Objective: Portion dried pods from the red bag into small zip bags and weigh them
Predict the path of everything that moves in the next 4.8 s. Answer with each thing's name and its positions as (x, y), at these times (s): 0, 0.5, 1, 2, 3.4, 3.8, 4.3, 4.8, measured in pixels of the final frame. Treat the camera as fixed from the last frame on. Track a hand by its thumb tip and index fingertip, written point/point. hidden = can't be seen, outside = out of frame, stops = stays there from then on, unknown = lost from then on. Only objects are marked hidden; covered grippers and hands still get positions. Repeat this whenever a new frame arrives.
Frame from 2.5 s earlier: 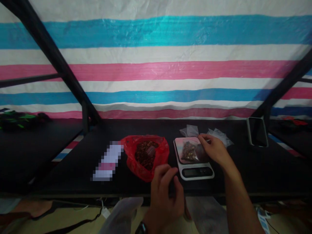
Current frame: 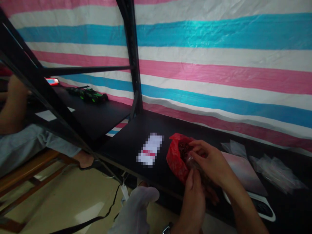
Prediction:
small clear zip bag of pods: (196, 166) (206, 164) (222, 161) (252, 169) (243, 168) (260, 159) (199, 157) (194, 161)
right hand: (191, 152)/(188, 146) (211, 151)/(211, 143) (237, 154)/(236, 145) (261, 158)/(254, 155) (245, 156)/(241, 153) (254, 150)/(251, 143) (196, 142)/(197, 134) (191, 148)/(188, 142)

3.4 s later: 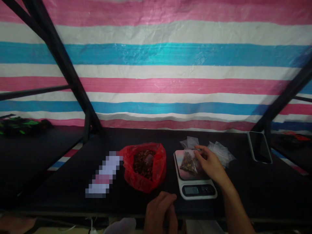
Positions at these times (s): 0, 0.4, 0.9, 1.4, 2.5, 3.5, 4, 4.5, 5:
small clear zip bag of pods: (189, 162) (184, 155) (149, 167) (148, 172) (177, 157) (190, 159) (190, 159) (188, 157) (173, 193)
left hand: (165, 203)/(175, 197) (160, 189)/(159, 173) (152, 174)/(162, 170) (152, 173)/(160, 174) (153, 174)/(153, 162) (156, 181)/(156, 174) (149, 184)/(151, 178) (148, 185)/(152, 179) (163, 180)/(168, 174)
right hand: (193, 150)/(193, 147) (188, 146)/(189, 139) (148, 152)/(150, 143) (146, 158)/(145, 153) (181, 151)/(182, 154) (207, 153)/(205, 158) (204, 154)/(202, 159) (198, 151)/(197, 154) (177, 174)/(178, 180)

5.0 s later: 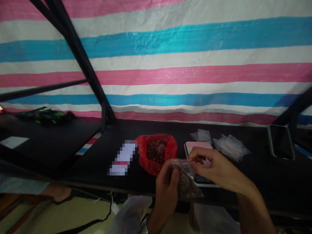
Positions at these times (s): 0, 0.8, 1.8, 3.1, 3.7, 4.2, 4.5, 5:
small clear zip bag of pods: (186, 179) (174, 166) (173, 166) (179, 174) (171, 131) (168, 131) stops
small clear zip bag: (204, 135) (204, 135) (204, 135) (204, 135) (203, 135) (202, 134) (202, 134) (173, 178)
left hand: (177, 167)/(180, 162) (166, 161)/(172, 160) (166, 160)/(170, 158) (174, 168)/(181, 167) (161, 172)/(168, 165) (158, 176)/(166, 171) (159, 176)/(166, 172) (183, 182)/(170, 163)
right hand: (190, 163)/(191, 168) (175, 156)/(176, 158) (170, 159)/(168, 159) (174, 168)/(182, 174) (180, 124)/(181, 126) (213, 141)/(206, 140) (207, 139)/(207, 141) (177, 185)/(174, 188)

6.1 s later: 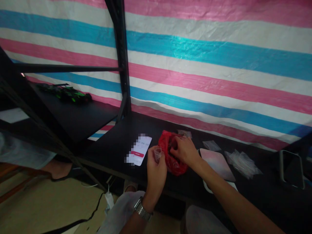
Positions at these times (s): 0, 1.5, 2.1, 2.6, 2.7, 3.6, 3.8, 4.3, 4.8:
small clear zip bag: (157, 155) (177, 162) (173, 164) (161, 157) (161, 157) (163, 157) (170, 158) (169, 159) (171, 182)
small clear plastic scoop cup: (173, 146) (181, 155) (179, 153) (177, 152) (177, 152) (176, 150) (179, 148) (172, 152) hidden
left hand: (161, 150)/(160, 148) (184, 164)/(177, 149) (181, 163)/(172, 149) (167, 154)/(160, 147) (167, 152)/(161, 147) (168, 155)/(162, 145) (172, 159)/(168, 147) (172, 159)/(169, 146) (177, 179)/(172, 170)
right hand: (171, 148)/(172, 144) (185, 158)/(181, 153) (185, 157)/(181, 151) (174, 145)/(173, 139) (171, 145)/(170, 140) (180, 149)/(177, 149) (182, 146)/(180, 146) (177, 155)/(173, 146) (179, 157)/(177, 153)

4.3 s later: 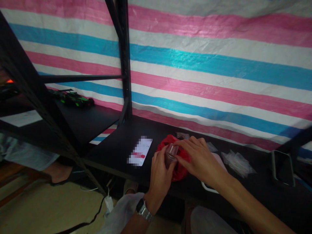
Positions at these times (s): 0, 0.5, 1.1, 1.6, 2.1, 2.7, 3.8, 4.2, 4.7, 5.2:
small clear zip bag: (169, 159) (171, 179) (169, 168) (171, 167) (171, 169) (161, 166) (169, 169) (168, 169) (165, 169) (165, 168)
small clear plastic scoop cup: (172, 151) hidden hidden (178, 155) (174, 158) (174, 155) (172, 160) (172, 161) (172, 161) (173, 158)
left hand: (171, 159)/(169, 146) (177, 177)/(172, 169) (174, 164)/(171, 159) (178, 167)/(171, 156) (178, 167)/(172, 155) (167, 162)/(162, 157) (174, 170)/(169, 156) (175, 169)/(168, 156) (171, 167)/(167, 157) (172, 169)/(165, 160)
right hand: (176, 154)/(172, 145) (178, 157)/(176, 153) (178, 162)/(175, 161) (182, 154)/(179, 153) (179, 163)/(175, 157) (172, 159)/(171, 156) (174, 166)/(172, 162) (175, 168)/(172, 164) (175, 162)/(174, 160) (174, 163)/(173, 165)

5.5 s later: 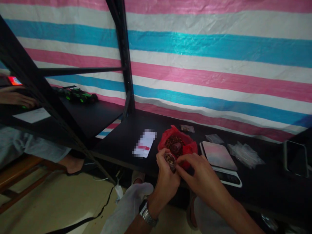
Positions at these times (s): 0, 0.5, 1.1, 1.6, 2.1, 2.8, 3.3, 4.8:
small clear zip bag: (170, 161) (179, 158) (182, 164) (180, 166) (224, 153) (220, 154) (220, 154) (188, 153)
left hand: (179, 166)/(169, 151) (172, 154)/(179, 150) (177, 155)/(182, 158) (176, 155)/(179, 161) (173, 155)/(179, 161) (200, 186)/(207, 191) (208, 194)/(216, 201) (179, 147)/(179, 145)
right hand: (178, 166)/(175, 165) (185, 159)/(182, 161) (190, 157)/(187, 161) (185, 157)/(185, 162) (232, 145)/(231, 148) (259, 155)/(259, 154) (257, 151)/(254, 151) (183, 136)/(179, 129)

